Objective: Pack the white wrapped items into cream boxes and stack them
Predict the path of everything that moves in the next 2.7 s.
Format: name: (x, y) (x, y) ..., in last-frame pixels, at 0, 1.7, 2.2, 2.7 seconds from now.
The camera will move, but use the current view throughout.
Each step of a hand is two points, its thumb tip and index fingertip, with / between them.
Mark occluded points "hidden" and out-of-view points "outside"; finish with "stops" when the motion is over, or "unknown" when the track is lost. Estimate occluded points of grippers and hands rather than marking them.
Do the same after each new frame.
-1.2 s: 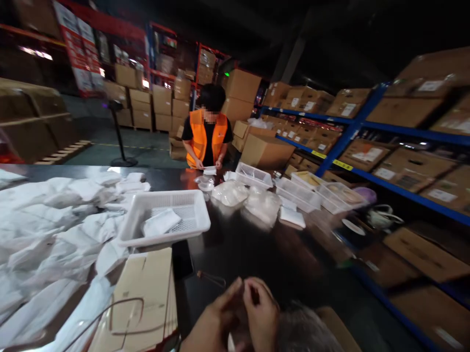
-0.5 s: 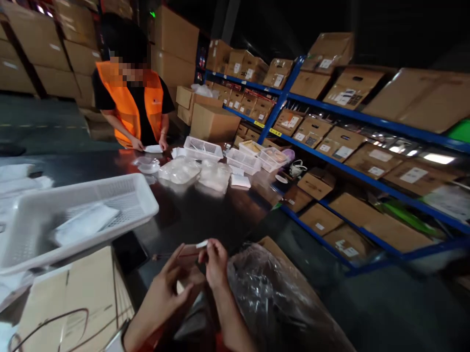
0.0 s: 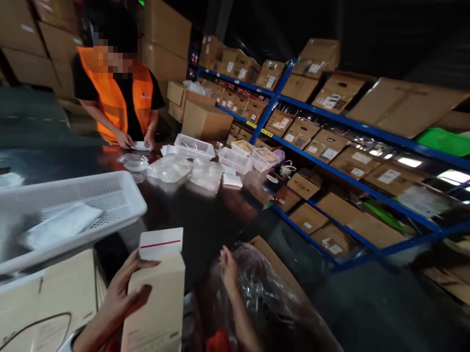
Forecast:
cream cardboard box: (156, 298) (82, 299) outside outside

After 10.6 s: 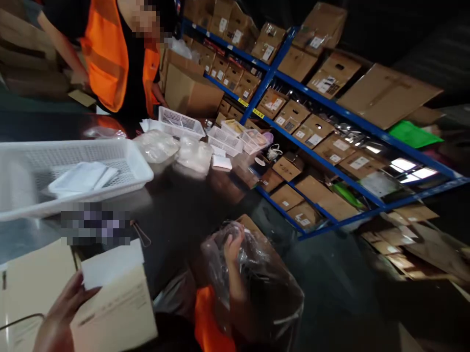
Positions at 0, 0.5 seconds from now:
cream cardboard box: (120, 309) (136, 305)

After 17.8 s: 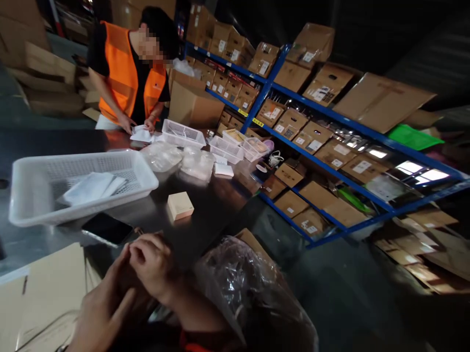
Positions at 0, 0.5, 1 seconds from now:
cream cardboard box: (132, 288) (118, 294) (121, 293)
left hand: (131, 279)/(127, 250) (94, 256)/(84, 256) unknown

